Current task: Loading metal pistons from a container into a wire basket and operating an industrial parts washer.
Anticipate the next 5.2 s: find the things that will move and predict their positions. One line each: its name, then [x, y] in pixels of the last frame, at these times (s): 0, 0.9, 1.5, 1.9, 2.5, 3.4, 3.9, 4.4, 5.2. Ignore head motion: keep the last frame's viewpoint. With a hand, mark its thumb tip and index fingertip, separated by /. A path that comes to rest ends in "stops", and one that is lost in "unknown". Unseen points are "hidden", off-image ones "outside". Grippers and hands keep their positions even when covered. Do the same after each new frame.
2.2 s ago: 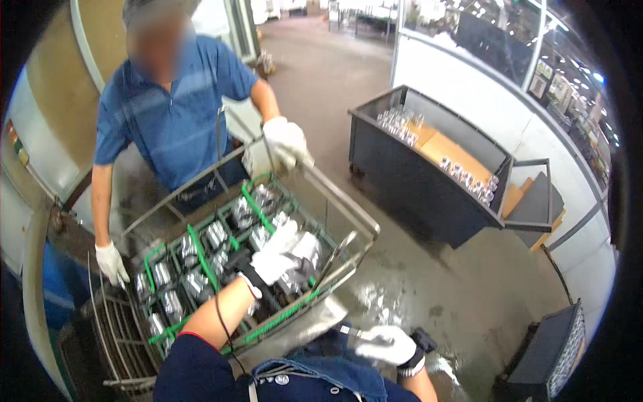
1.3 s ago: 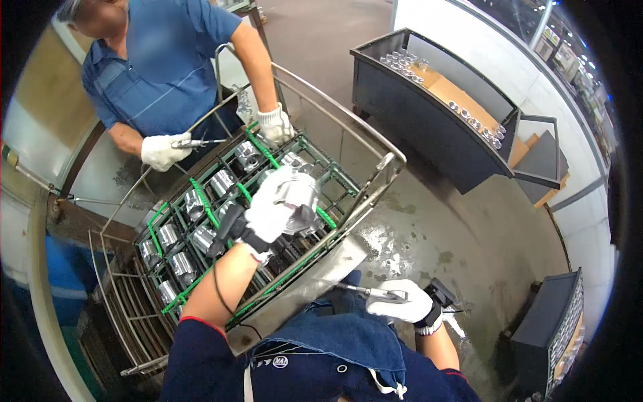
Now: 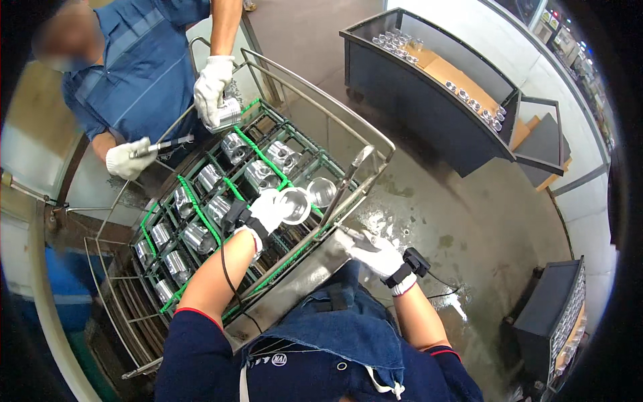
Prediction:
metal air blow gun: [358, 237] [353, 284] [342, 284] [340, 277] [329, 286] [324, 297] [323, 290] [300, 308] [306, 296]
silver metal piston: [242, 246] [246, 254] [224, 260] [223, 261] [262, 253] [254, 258] stops
silver metal piston: hidden hidden hidden hidden hidden [222, 277] [205, 259] [207, 266] [222, 277]
left hand: [281, 210]/[276, 203] [244, 238]/[239, 234] [192, 235]/[205, 226] [196, 239]/[207, 228] [257, 247]/[251, 243] [218, 264]/[220, 251] [169, 235]/[182, 221] [198, 255]/[196, 245] [205, 243]/[190, 230]
right hand: [344, 256]/[339, 241] [351, 295]/[350, 285] [331, 307]/[326, 292] [329, 304]/[326, 289] [325, 299]/[333, 291] [324, 315]/[323, 302] [319, 316]/[311, 299] [294, 320]/[303, 310] [296, 312]/[305, 300]

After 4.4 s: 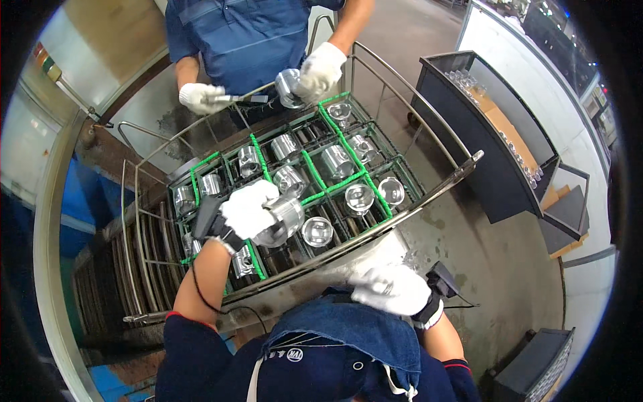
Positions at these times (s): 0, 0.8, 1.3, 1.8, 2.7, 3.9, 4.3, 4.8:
metal air blow gun: [370, 284] [372, 277] [379, 259] [416, 254] [395, 247] [384, 255] [359, 251] [435, 273]
silver metal piston: [279, 221] [275, 241] stops
silver metal piston: hidden [260, 203] [289, 174] [323, 195] [338, 188] stops
silver metal piston: [289, 182] [289, 182] hidden hidden [289, 181] [290, 182] [290, 175] [306, 186]
left hand: [276, 207]/[274, 197] [262, 205]/[250, 187] [274, 145]/[281, 133] [319, 185]/[328, 154] [303, 180]/[289, 163] [276, 205]/[284, 132] [286, 173]/[286, 150] [345, 173]/[336, 147]
right hand: [361, 295]/[370, 288] [358, 289]/[368, 281] [364, 275]/[367, 260] [398, 278]/[398, 269] [387, 251]/[394, 250] [379, 273]/[374, 253] [357, 254]/[364, 260] [422, 280]/[422, 272]

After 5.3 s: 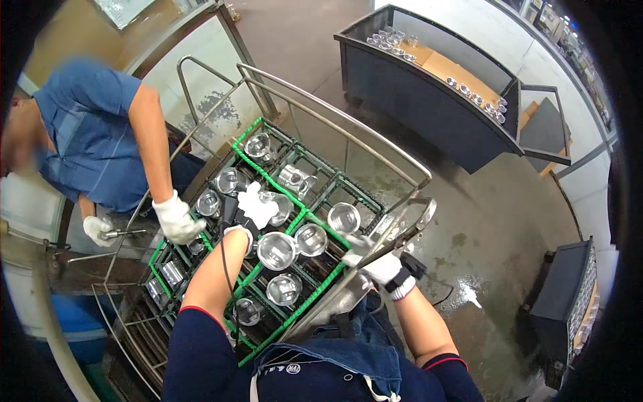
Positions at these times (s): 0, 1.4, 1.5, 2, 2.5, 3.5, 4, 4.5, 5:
metal air blow gun: [362, 249] [369, 257] [377, 252] [377, 259] [368, 251] [398, 289] [364, 306] [360, 302] [374, 303]
silver metal piston: [248, 247] [248, 247] [248, 247] [248, 247] [248, 247] [248, 247] [232, 225] [241, 283] [274, 293]
silver metal piston: [278, 209] [235, 247] stops
silver metal piston: [294, 181] [291, 175] [283, 186] [311, 214] [289, 212] [295, 221] stops
left hand: [274, 208]/[255, 183] [286, 181]/[281, 147] [265, 160]/[285, 158] [306, 211]/[299, 172] [283, 209]/[286, 204] [276, 218]/[264, 218] [215, 234]/[230, 218] [254, 300]/[241, 299] [267, 304]/[255, 291]
right hand: [347, 261]/[342, 240] [360, 262]/[351, 252] [367, 262]/[356, 248] [369, 276]/[363, 267] [357, 267]/[353, 258] [388, 302]/[393, 301] [343, 333]/[353, 321] [347, 324]/[352, 313] [366, 326]/[373, 312]

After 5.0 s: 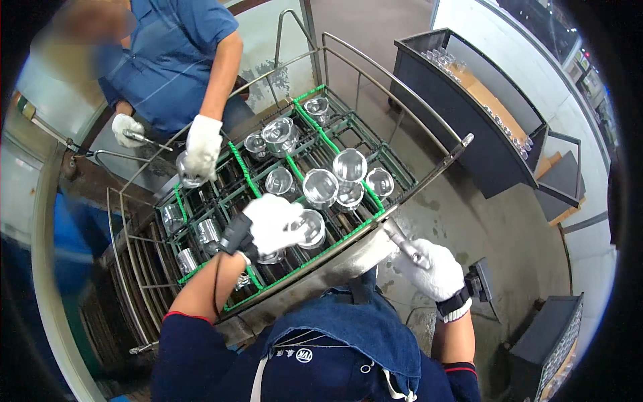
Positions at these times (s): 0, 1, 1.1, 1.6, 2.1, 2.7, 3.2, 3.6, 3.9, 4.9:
metal air blow gun: [406, 246] [363, 246] [343, 258] [395, 219] [354, 196] [367, 255] [448, 208] [415, 236] [357, 300] outside
silver metal piston: [269, 255] [263, 218] [267, 214] [264, 219] stops
left hand: [297, 237]/[288, 222] [278, 242]/[257, 211] [280, 234]/[255, 201] [248, 281]/[229, 265] [259, 321]/[231, 302] [265, 317]/[226, 300] [316, 348]/[281, 336] [310, 372]/[278, 364] [297, 391]/[271, 390] outside
right hand: [395, 267]/[401, 257] [353, 268]/[366, 263] [340, 261]/[353, 257] [389, 230]/[400, 225] [346, 225]/[354, 216] [365, 263]/[367, 248] [440, 222]/[441, 219] [415, 244]/[417, 236] [360, 310]/[360, 306] outside

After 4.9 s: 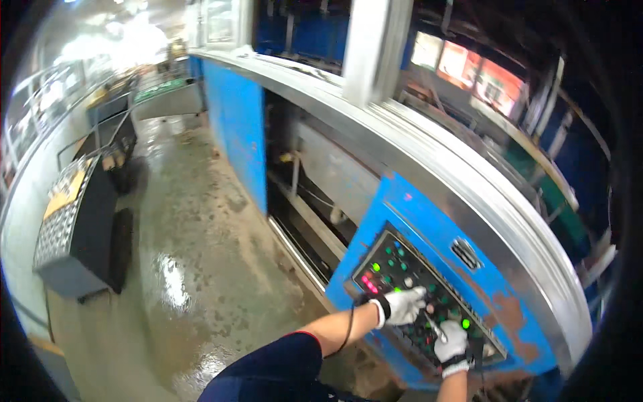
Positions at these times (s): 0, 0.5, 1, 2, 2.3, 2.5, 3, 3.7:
left hand: [425, 288]/[426, 296] [350, 316]/[346, 323] [323, 347]/[316, 353] unknown
right hand: [445, 333]/[443, 331] [516, 312]/[514, 301] unknown

